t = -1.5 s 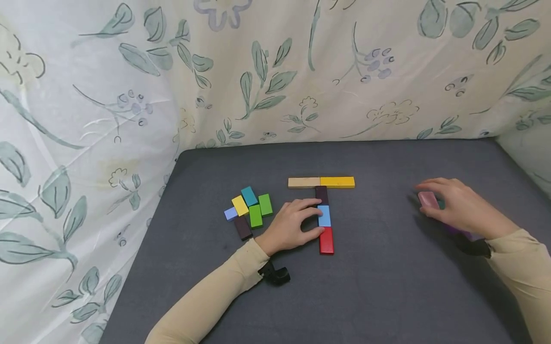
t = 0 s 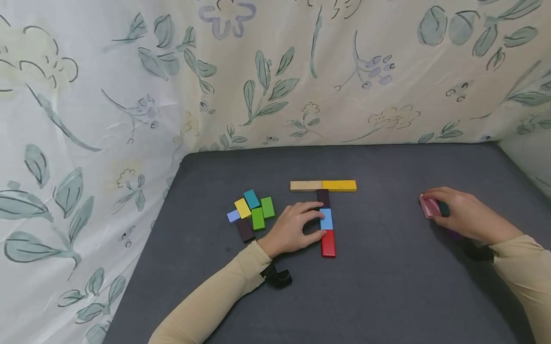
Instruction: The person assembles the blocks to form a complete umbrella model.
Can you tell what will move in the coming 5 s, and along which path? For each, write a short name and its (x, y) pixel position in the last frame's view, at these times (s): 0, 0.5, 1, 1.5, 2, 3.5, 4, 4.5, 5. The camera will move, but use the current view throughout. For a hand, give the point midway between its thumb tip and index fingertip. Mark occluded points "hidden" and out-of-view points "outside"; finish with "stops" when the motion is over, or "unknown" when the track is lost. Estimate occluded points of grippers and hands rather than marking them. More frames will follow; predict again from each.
pink block: (430, 206) (402, 190) (371, 177) (362, 176) stops
right hand: (431, 207) (403, 192) (373, 181) (363, 180) (360, 182) (362, 178) (394, 185) (429, 198) (458, 210)

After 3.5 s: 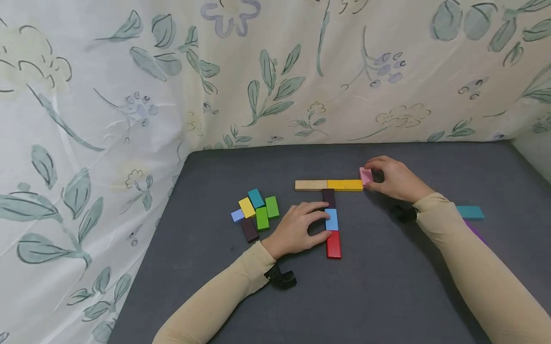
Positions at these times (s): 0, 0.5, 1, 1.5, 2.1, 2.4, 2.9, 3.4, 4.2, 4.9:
long teal block: (469, 212) (467, 212) (466, 212) (464, 212) (465, 210) (465, 209) (463, 209) (459, 209) (414, 187) (371, 160)
right hand: (370, 178) (403, 185) (440, 199) (470, 211) (475, 212) (474, 210) (474, 211) (470, 209) (420, 186) (378, 159)

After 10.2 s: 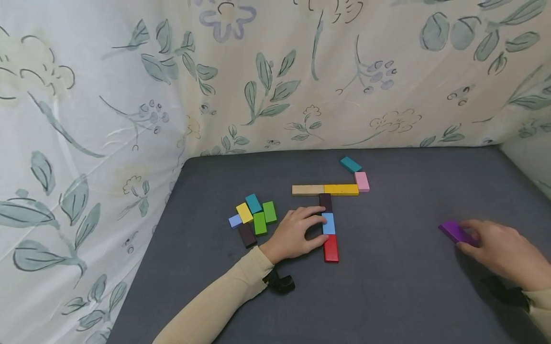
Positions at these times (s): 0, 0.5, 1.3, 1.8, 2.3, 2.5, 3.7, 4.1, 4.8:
bright purple block: (457, 233) (452, 232) (422, 214) (401, 193) (374, 173) (366, 169) (341, 152) (332, 151) (329, 153)
right hand: (469, 238) (463, 235) (429, 216) (406, 196) (380, 176) (373, 171) (346, 154) (337, 152) (336, 154)

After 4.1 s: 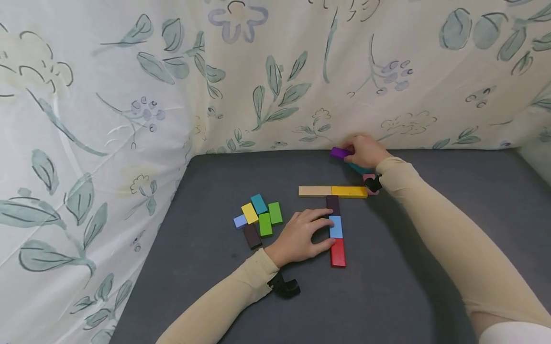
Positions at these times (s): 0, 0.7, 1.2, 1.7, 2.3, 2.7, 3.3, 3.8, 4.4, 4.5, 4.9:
right hand: (346, 155) (345, 157) (347, 157) (347, 156) (348, 156) (348, 155) (353, 158) (341, 198) (337, 204) stops

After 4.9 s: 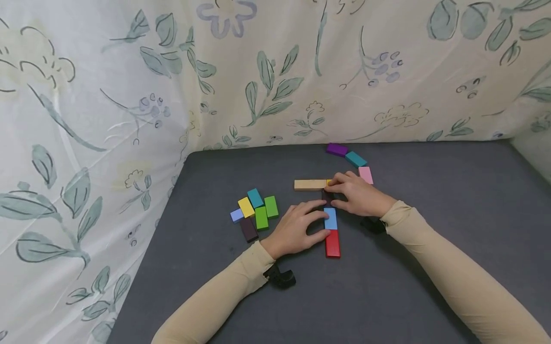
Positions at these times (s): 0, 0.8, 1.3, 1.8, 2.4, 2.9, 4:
green block: (271, 206) (271, 206) (271, 206) (271, 206) (271, 206) (272, 209) (282, 176)

